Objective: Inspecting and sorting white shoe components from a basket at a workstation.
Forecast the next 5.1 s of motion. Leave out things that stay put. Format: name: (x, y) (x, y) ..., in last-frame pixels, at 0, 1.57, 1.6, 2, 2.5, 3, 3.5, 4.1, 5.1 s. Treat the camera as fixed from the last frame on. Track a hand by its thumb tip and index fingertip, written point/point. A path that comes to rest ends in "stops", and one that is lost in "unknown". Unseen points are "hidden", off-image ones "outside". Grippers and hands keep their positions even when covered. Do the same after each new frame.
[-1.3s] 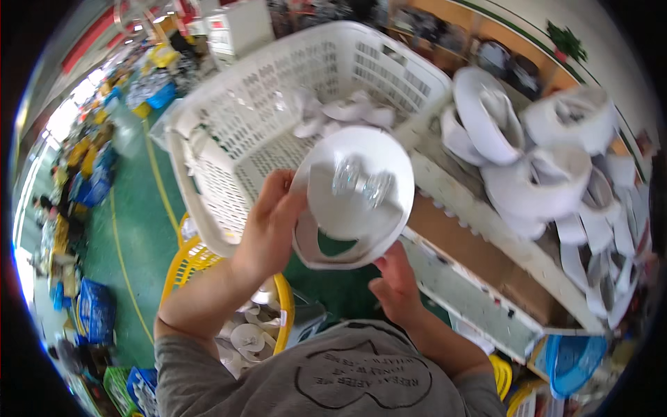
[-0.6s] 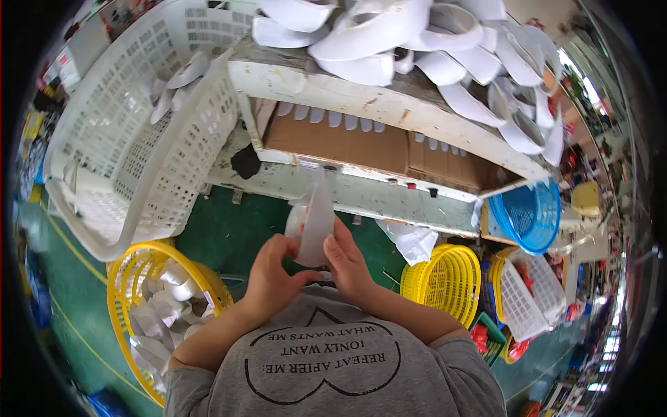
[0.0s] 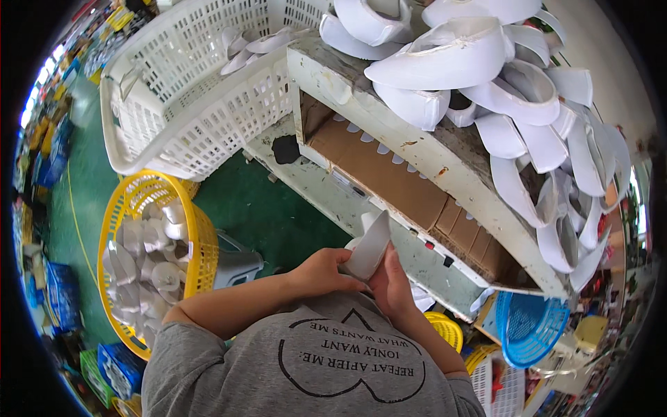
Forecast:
white shoe upper with bow: (367, 246) (318, 198) (318, 200) (314, 231) (320, 243) (319, 221) (312, 223) (318, 236) (305, 255)
white heel stiffener strip: (340, 118) (310, 147) (310, 150) (314, 176) (340, 187) (332, 218) (330, 215) (315, 215) (310, 260)
left hand: (361, 281)/(358, 266) (322, 173)/(329, 185) (323, 175)/(329, 186) (324, 212)/(322, 221) (322, 249)/(321, 234) (332, 235)/(338, 226) (325, 233)/(337, 224) (326, 227)/(331, 223) (318, 276)/(320, 275)
right hand: (398, 251)/(375, 233) (332, 175)/(334, 167) (335, 173)/(337, 166) (332, 183)/(327, 189) (356, 193)/(352, 186) (342, 235)/(345, 215) (339, 229)/(345, 209) (331, 230)/(341, 208) (327, 256)/(332, 256)

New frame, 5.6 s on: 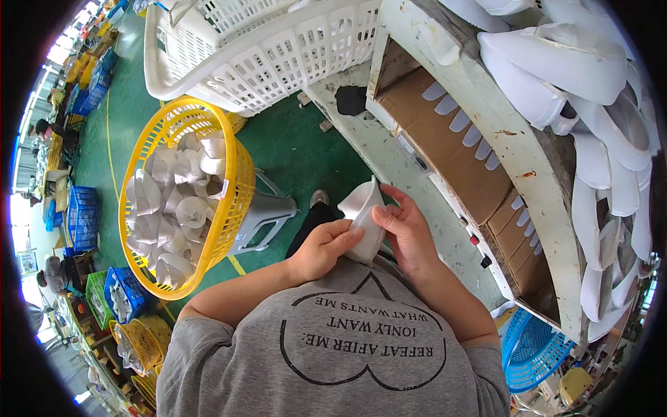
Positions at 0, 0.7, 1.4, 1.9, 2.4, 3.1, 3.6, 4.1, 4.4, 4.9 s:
white shoe upper with bow: (363, 220) (377, 187) (389, 191) (384, 200) (381, 213) (384, 169) (377, 200) (377, 216) (379, 222) (189, 136)
left hand: (363, 234)/(369, 237) (369, 173)/(384, 183) (394, 195)/(400, 187) (378, 192)/(390, 193) (377, 228)/(392, 211) (349, 192)/(351, 189) (349, 177)/(362, 183) (366, 207)/(368, 201) (370, 230)/(368, 215) (182, 150)/(186, 139)
right hand: (379, 206)/(376, 193) (390, 197)/(393, 197) (396, 219)/(407, 176) (392, 223)/(399, 200) (427, 214)/(402, 175) (392, 210)/(407, 190) (389, 224)/(393, 214) (407, 213)/(395, 215) (396, 226)/(380, 215) (330, 213)/(323, 206)

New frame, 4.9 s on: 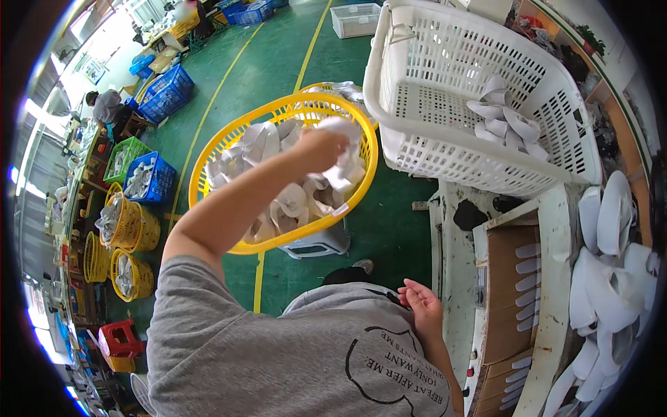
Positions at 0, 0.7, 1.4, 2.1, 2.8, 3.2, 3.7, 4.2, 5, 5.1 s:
white shoe upper with bow: (339, 141) hidden hidden hidden hidden hidden (353, 139) stops
white shoe upper with bow: hidden hidden hidden (533, 84) (471, 312) (468, 350) (475, 337) (473, 328) (433, 306) (431, 301)
white shoe upper with bow: hidden hidden hidden (502, 158) (449, 374) stops
left hand: (338, 154)/(345, 147) outside (534, 110)/(533, 104) (537, 67)/(546, 67) (451, 307)/(493, 300) (457, 344)/(487, 340) (472, 335)/(470, 329) (462, 328)/(460, 323) (436, 317)/(427, 318) (435, 319)/(427, 315)
right hand: (409, 291)/(405, 282) (427, 271)/(425, 266) (430, 295)/(429, 292) (479, 185)/(501, 172) (438, 358)/(450, 360) (471, 359)/(475, 353) (482, 348)/(488, 333) (461, 351)/(483, 330) (517, 258)/(520, 255) (515, 257)/(518, 254)

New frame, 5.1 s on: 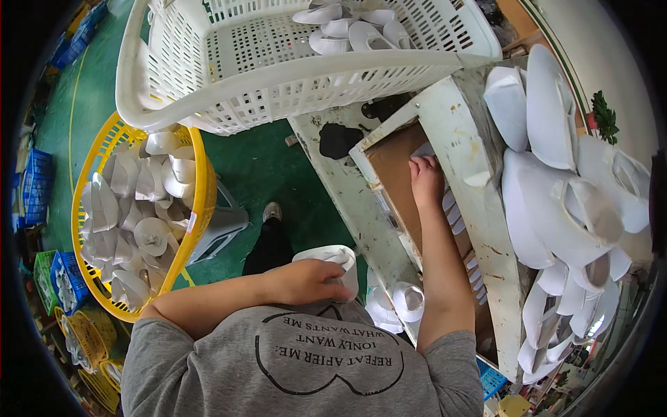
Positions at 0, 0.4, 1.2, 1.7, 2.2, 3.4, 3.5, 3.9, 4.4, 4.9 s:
white shoe upper with bow: (331, 270) (336, 251) (343, 225) (330, 252) (350, 233) (351, 265) (352, 268) (353, 264) (332, 268) (332, 273)
white heel stiffener strip: (422, 152) (420, 154) (386, 176) (384, 204) (399, 272) (396, 280) (397, 282) (394, 295) (371, 306) (364, 308)
left hand: (346, 290)/(338, 284) (342, 252)/(340, 231) (371, 195)/(367, 207) (359, 234)/(352, 230) (354, 245)/(356, 236) (361, 258)/(366, 256) (360, 257)/(367, 255) (359, 296)/(366, 263) (342, 296)/(338, 288) (341, 293)/(335, 289)
right hand: (415, 161)/(417, 156) (420, 157)/(422, 155) (376, 199)/(380, 193) (384, 197)/(375, 197) (377, 258)/(381, 238) (370, 266)/(387, 244) (372, 266)/(391, 243) (375, 271)/(391, 238) (354, 280)/(355, 275) (353, 279)/(351, 262)

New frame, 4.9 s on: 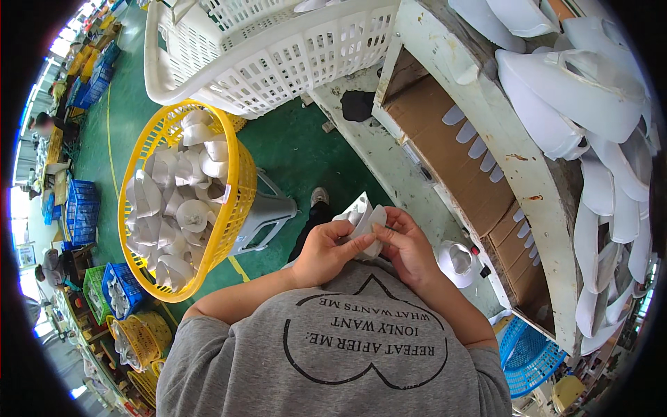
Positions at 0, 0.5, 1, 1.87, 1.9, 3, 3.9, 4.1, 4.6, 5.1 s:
white shoe upper with bow: (360, 220) (367, 220) (376, 208) (402, 203) (406, 205) (400, 227) (417, 206) (407, 212) (387, 215) (388, 233)
left hand: (370, 239)/(366, 239) (375, 241)/(369, 244) (371, 184)/(380, 198) (408, 239)/(415, 209) (411, 239)/(417, 211) (405, 232)/(410, 223) (378, 208)/(377, 195) (365, 183)/(375, 196) (371, 203)/(379, 197) (389, 243)/(385, 215)
right hand: (381, 223)/(381, 210) (381, 195)/(378, 193) (386, 209)/(387, 196) (417, 217)/(417, 197) (418, 218)/(420, 197) (457, 212)/(437, 192) (389, 225)/(387, 204) (409, 226)/(405, 214) (409, 229)/(400, 225) (419, 229)/(409, 232)

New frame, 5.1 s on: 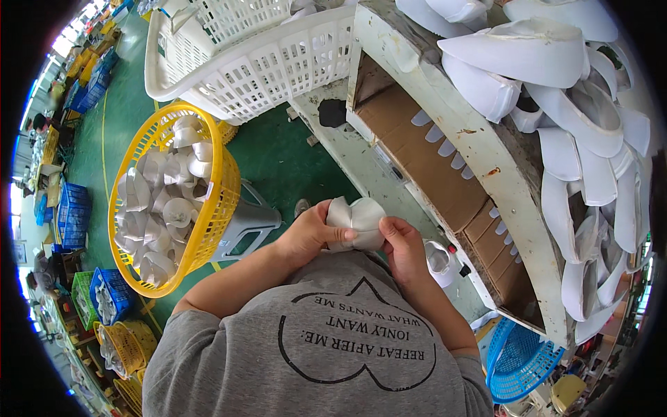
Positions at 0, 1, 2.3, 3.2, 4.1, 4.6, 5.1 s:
white shoe upper with bow: (355, 224) (356, 241) (352, 189) (324, 231) (181, 164) hidden hidden
left hand: (354, 231)/(354, 209) (340, 261)/(337, 240) (326, 195)/(335, 204) (321, 247)/(332, 233) (185, 175)/(181, 163) (141, 130)/(136, 121) (278, 137)/(284, 134)
right hand: (385, 219)/(376, 224) (364, 200)/(361, 181) (385, 189)/(369, 193) (351, 227)/(349, 239) (250, 201)/(255, 185) (289, 202)/(290, 191) (429, 268)/(438, 265)

